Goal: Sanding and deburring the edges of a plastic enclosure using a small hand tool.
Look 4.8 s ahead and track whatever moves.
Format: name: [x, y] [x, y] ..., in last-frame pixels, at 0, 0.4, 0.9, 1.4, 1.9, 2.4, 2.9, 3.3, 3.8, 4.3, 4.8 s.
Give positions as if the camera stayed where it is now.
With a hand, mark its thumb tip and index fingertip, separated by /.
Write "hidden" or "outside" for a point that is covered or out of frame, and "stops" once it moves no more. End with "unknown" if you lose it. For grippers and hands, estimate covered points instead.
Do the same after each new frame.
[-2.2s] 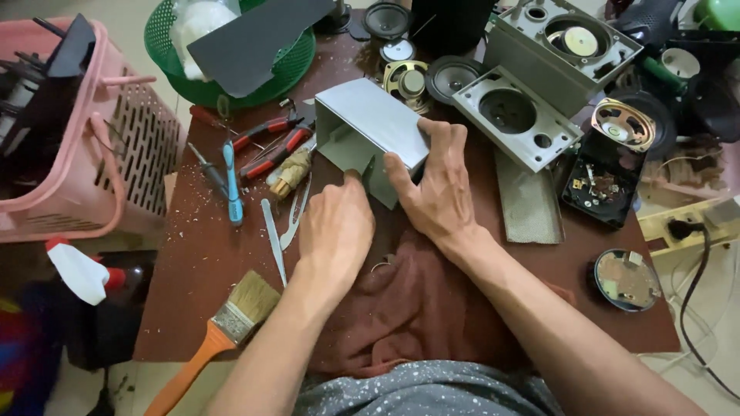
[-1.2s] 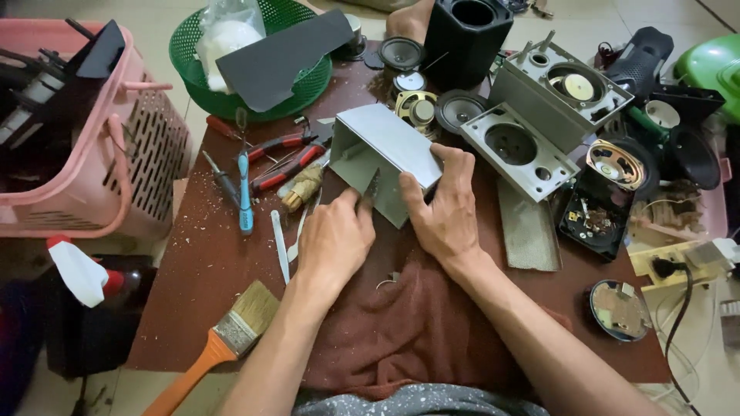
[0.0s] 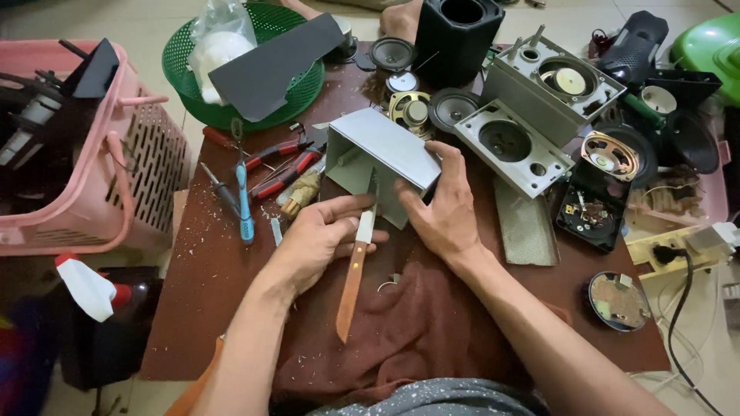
small knife with wooden handle: [358, 254] [356, 236] [334, 246] [372, 271] [370, 264] [368, 261] [361, 254] [372, 252] [371, 266] [367, 266] [381, 273]
left hand: [357, 224]/[374, 198] [359, 218]/[365, 191] [365, 216]/[370, 204] [381, 238]/[393, 220] [378, 234]/[388, 216] [378, 231]/[387, 217] [380, 222]/[377, 206] [387, 226]/[385, 213] [386, 233]/[391, 222] [380, 234]/[387, 223] [395, 241]/[404, 230]
right hand: [397, 185]/[428, 145] [405, 183]/[429, 145] [416, 173]/[433, 145] [416, 178]/[432, 145] [422, 187]/[432, 147] [429, 185]/[435, 147] [428, 175]/[444, 133] [424, 200]/[432, 138] [414, 197]/[433, 143] [403, 193]/[437, 150] [404, 194]/[436, 151]

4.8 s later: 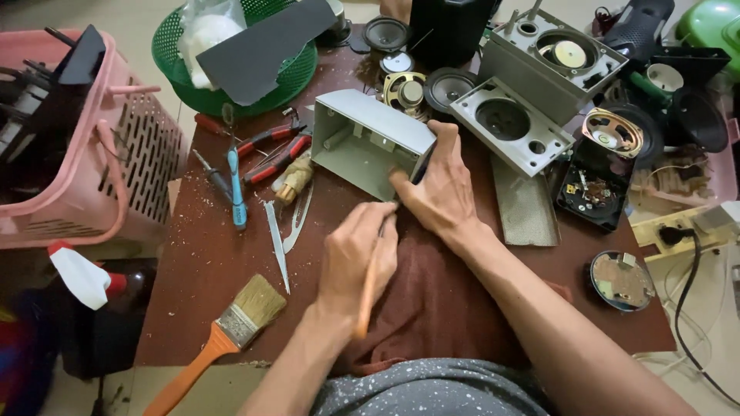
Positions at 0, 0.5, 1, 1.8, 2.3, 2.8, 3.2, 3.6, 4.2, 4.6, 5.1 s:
small knife with wooden handle: [375, 257] [371, 256] [360, 247] [350, 246] [360, 249] [367, 252] [353, 239] [361, 250] [349, 244] [361, 243] [362, 245]
left hand: [388, 223]/[398, 212] [383, 222]/[392, 209] [371, 213]/[377, 200] [365, 211]/[372, 202] [367, 215]/[373, 200] [375, 220]/[382, 206] [364, 209]/[373, 198] [376, 219]/[385, 209] [364, 211]/[372, 203] [370, 212]/[380, 202] [370, 214]/[379, 204]

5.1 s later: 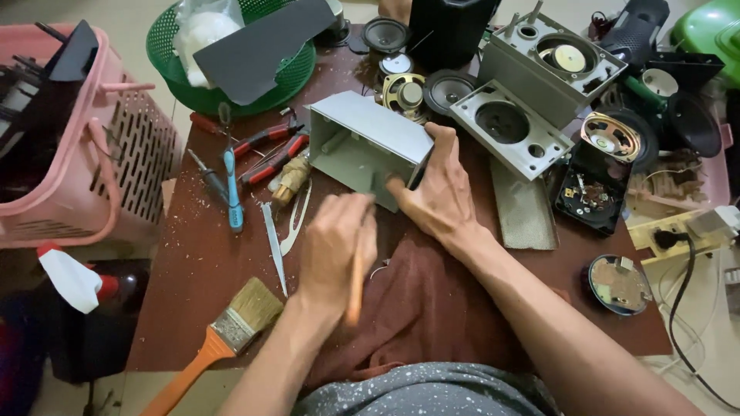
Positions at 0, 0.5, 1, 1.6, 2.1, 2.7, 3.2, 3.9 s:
small knife with wooden handle: [360, 248] [364, 257] [361, 251] [370, 276] [371, 277] [361, 256] [358, 257] [346, 256]
left hand: [368, 217]/[378, 207] [370, 225]/[382, 216] [364, 219]/[375, 215] [375, 239]/[393, 230] [379, 235]/[392, 229] [367, 221]/[380, 215] stops

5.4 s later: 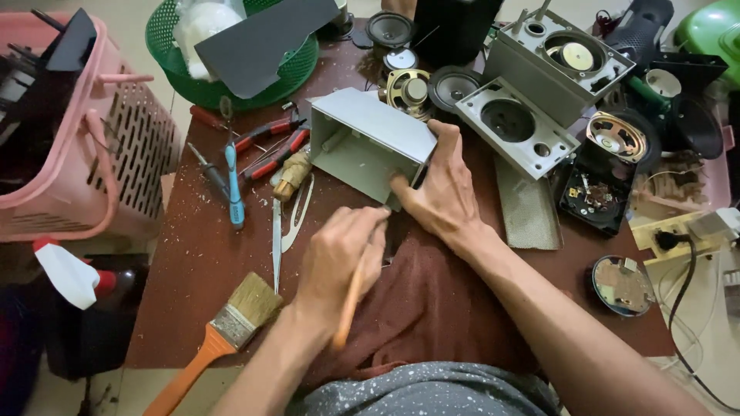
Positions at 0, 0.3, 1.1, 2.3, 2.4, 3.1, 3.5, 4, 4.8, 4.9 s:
small knife with wooden handle: [361, 268] [357, 269] [355, 269] [367, 270] [362, 278] [348, 257] [363, 256] [387, 278] [376, 274] [367, 260]
left hand: [379, 231]/[390, 223] [371, 229]/[381, 222] [375, 231]/[382, 220] [378, 228]/[386, 220] [379, 233]/[388, 224] [377, 216]/[378, 208] [373, 221]/[382, 211] [393, 227]/[401, 222] [385, 232]/[394, 228] [375, 221]/[385, 216]
right hand: [398, 180]/[428, 128] [397, 180]/[429, 128] [398, 180]/[429, 130] [397, 179]/[430, 128] [398, 179]/[430, 127] [390, 168]/[427, 117] [397, 161]/[407, 109] [397, 161]/[409, 116] stops

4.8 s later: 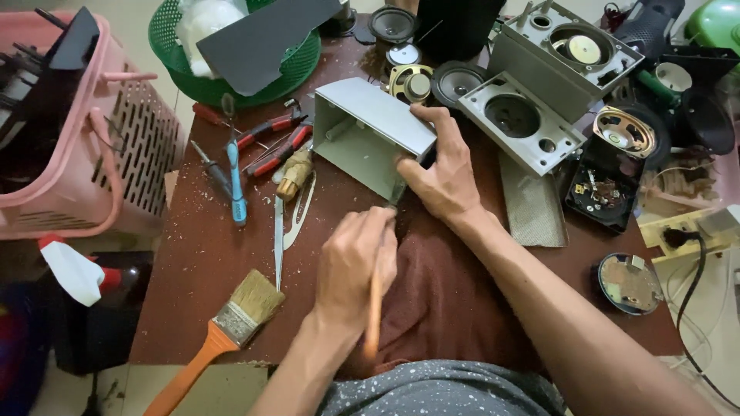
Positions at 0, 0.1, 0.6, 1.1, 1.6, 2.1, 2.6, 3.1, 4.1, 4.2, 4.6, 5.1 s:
small knife with wooden handle: [378, 272] [369, 258] [374, 270] [377, 282] [368, 271] [374, 272] [378, 272] [374, 268] [371, 266] [377, 265] [371, 250] [369, 237]
left hand: [387, 229]/[396, 225] [377, 218]/[386, 213] [387, 223]/[393, 215] [386, 231]/[392, 223] [375, 228]/[386, 218] [386, 227]/[396, 220] [381, 225]/[388, 216] [380, 224]/[390, 217] [382, 226]/[390, 218] [384, 226]/[393, 219] [374, 218]/[385, 208] [373, 210]/[380, 201]

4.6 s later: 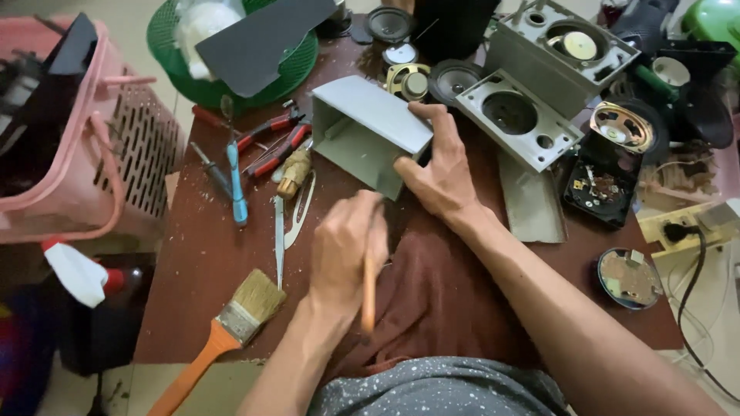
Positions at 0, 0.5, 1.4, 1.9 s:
small knife with wooden handle: [371, 248] [368, 236] [356, 237] [380, 254]
left hand: [374, 217]/[384, 207] [372, 209]/[379, 199] [363, 205]/[373, 196] [381, 213]/[387, 206]

